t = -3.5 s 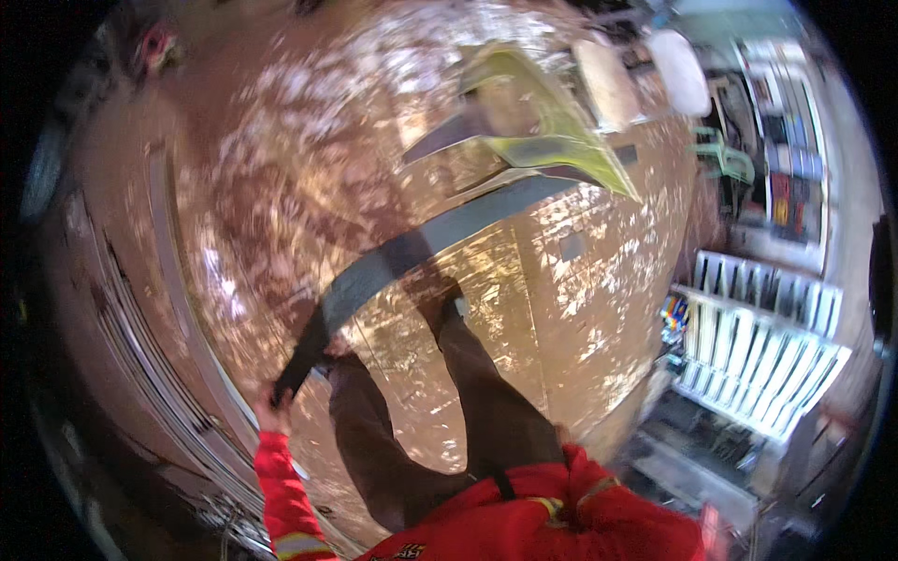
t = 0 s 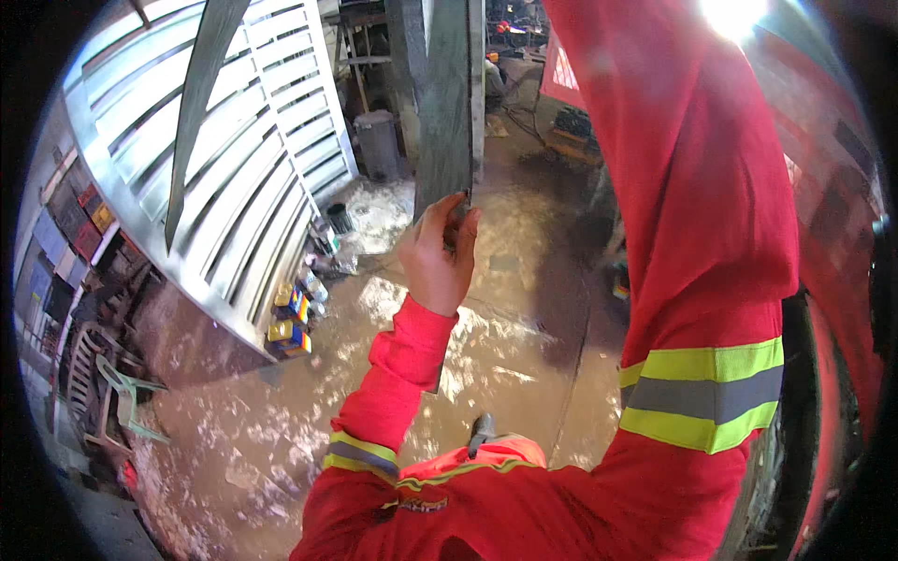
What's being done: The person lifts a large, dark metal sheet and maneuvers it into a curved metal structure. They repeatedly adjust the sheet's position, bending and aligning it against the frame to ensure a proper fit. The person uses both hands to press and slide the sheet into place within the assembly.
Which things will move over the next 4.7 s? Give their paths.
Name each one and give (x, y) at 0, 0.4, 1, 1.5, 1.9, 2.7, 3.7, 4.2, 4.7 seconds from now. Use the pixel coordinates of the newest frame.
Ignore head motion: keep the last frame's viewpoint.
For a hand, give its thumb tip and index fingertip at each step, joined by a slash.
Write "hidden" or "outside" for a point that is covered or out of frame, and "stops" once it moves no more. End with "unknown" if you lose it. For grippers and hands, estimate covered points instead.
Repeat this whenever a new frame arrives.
long dark flexible sheet strip: (446, 77) (426, 34) (432, 25) (465, 21) (489, 31) (534, 23) hidden hidden (531, 27)
left hand: (474, 214)/(457, 198) (441, 116)/(438, 114) (415, 17)/outside (454, 15)/(459, 11) (486, 27)/(489, 25) (532, 15)/(536, 14) unknown

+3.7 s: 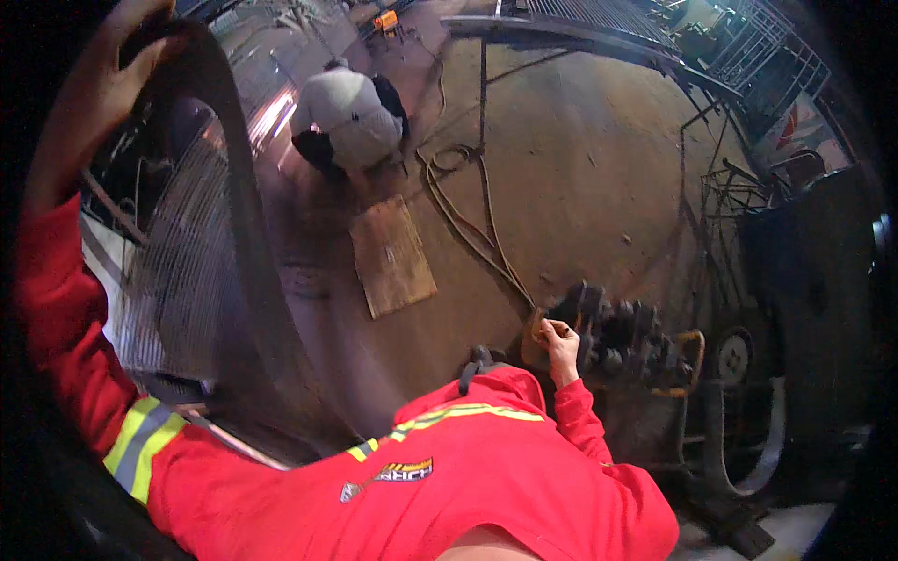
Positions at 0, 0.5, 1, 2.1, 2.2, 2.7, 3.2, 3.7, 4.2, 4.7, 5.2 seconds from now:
right hand: (544, 322)/(546, 326) (421, 107)/(423, 112) (427, 32)/(423, 34) outside outside outside outside outside outside outside outside

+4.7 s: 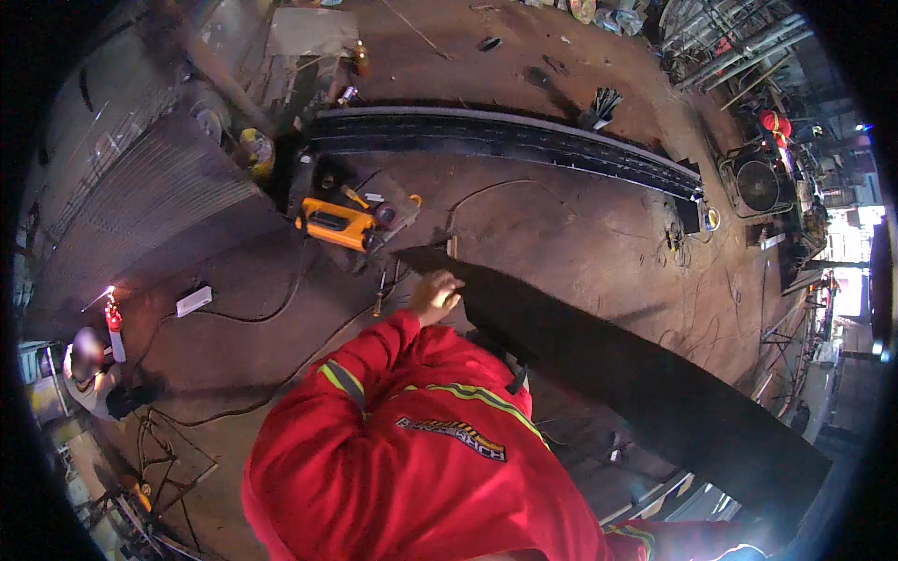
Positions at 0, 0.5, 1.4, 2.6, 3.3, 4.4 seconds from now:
long dark flexible sheet strip: (659, 397) (686, 218) outside outside (417, 51) (419, 46)
left hand: (457, 296)/(462, 285) (555, 97)/(553, 81) outside outside (363, 30)/(359, 19) (356, 43)/(346, 36)
right hand: (780, 495)/(782, 493) (813, 309)/(812, 313) (761, 78)/(764, 86) (683, 64)/(683, 62) (534, 63)/(525, 55) (447, 57)/(430, 55)

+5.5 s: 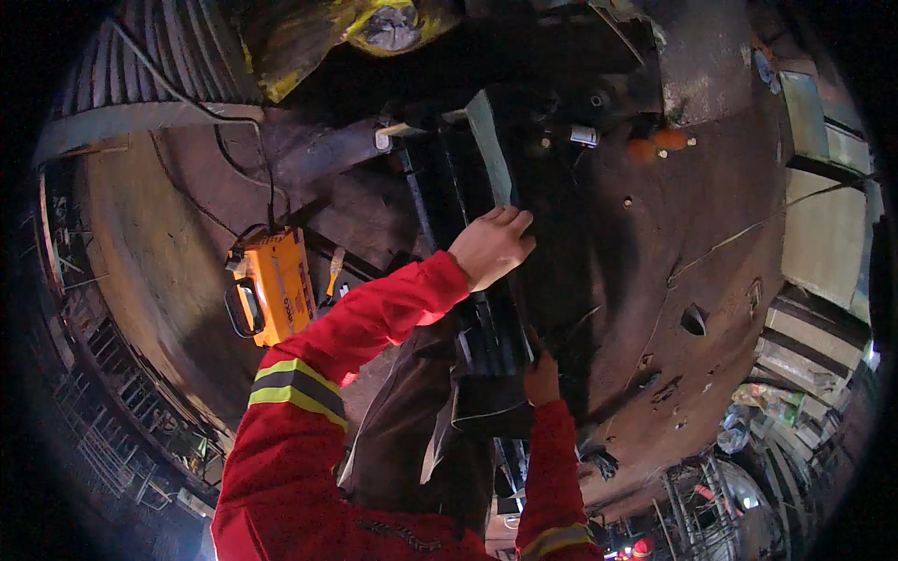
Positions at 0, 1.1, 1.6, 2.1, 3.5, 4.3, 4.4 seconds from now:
long dark flexible sheet strip: (522, 344) (514, 318) (509, 314) (504, 315) (489, 292) (501, 292) (502, 300)
left hand: (514, 254)/(524, 243) (490, 217)/(510, 204) (476, 214)/(497, 198) (478, 211)/(492, 200) (472, 212)/(477, 175) (435, 170)/(424, 153) (432, 171)/(424, 155)
right hand: (532, 366)/(535, 337) (518, 346)/(521, 327) (520, 341)/(519, 320) (513, 339)/(515, 317) (489, 321)/(496, 304) (468, 313)/(481, 280) (471, 311)/(481, 280)

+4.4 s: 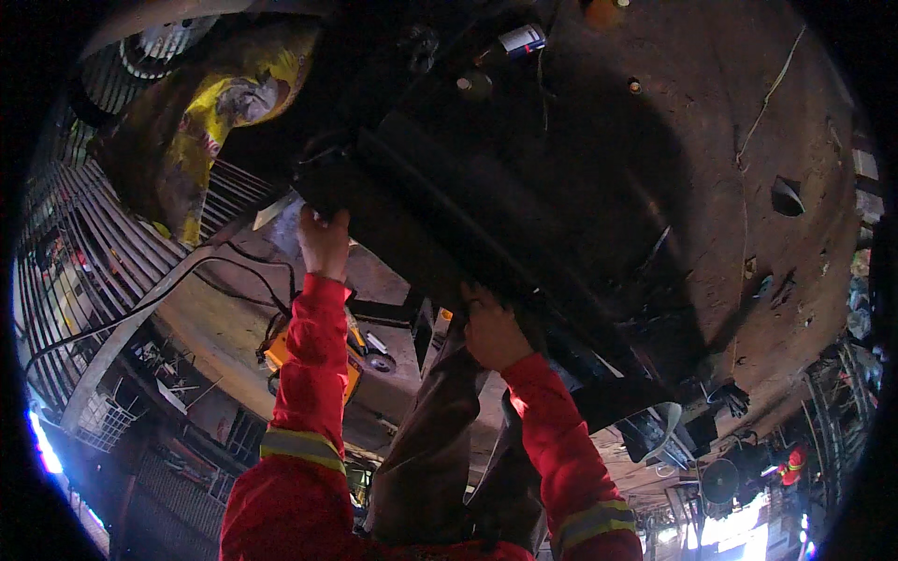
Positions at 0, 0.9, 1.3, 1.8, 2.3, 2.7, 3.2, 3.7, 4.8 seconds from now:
long dark flexible sheet strip: (498, 302) (494, 290) (491, 288) (487, 290) (488, 292) (492, 291) (527, 324) (541, 327) (555, 297)
left hand: (344, 210)/(331, 198) (349, 198)/(340, 182) (351, 200)/(338, 181) (328, 171)/(319, 163) (328, 175)/(321, 168) (323, 180)/(314, 169) (396, 235)/(395, 203) (402, 254)/(405, 212) (376, 212)/(390, 206)
right hand: (470, 326)/(469, 285) (516, 310)/(510, 287) (506, 314)/(505, 289) (506, 315)/(504, 290) (501, 320)/(500, 295) (500, 320)/(496, 300) (486, 318)/(489, 298) (490, 310)/(498, 286) (517, 273)/(517, 261)

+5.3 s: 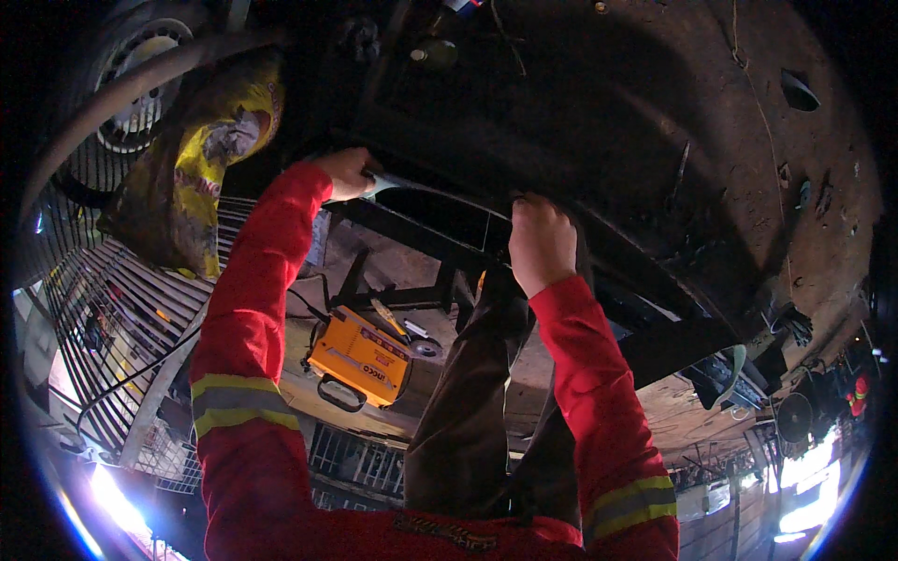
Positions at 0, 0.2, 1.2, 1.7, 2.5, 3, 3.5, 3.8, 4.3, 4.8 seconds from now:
long dark flexible sheet strip: (572, 238) (576, 258) (562, 288) (565, 295) (577, 325) (596, 325) (595, 310) (590, 313) (601, 313) (613, 319)
left hand: (370, 185)/(377, 174) (375, 210)/(388, 188) (387, 269)/(417, 209) (436, 295)/(464, 230) (457, 298)/(481, 238) (462, 301)/(492, 242) (466, 297)/(497, 244) (469, 299)/(500, 254) (526, 327)/(549, 272) (555, 330)/(571, 285)
right hand: (520, 217)/(518, 209) (517, 240)/(514, 215) (493, 283)/(497, 259) (492, 286)/(497, 261) (583, 357)/(575, 340) (618, 349)/(625, 340) (608, 329)/(613, 320) (608, 326)/(617, 317) (628, 393)/(615, 381) (701, 353)/(697, 350)

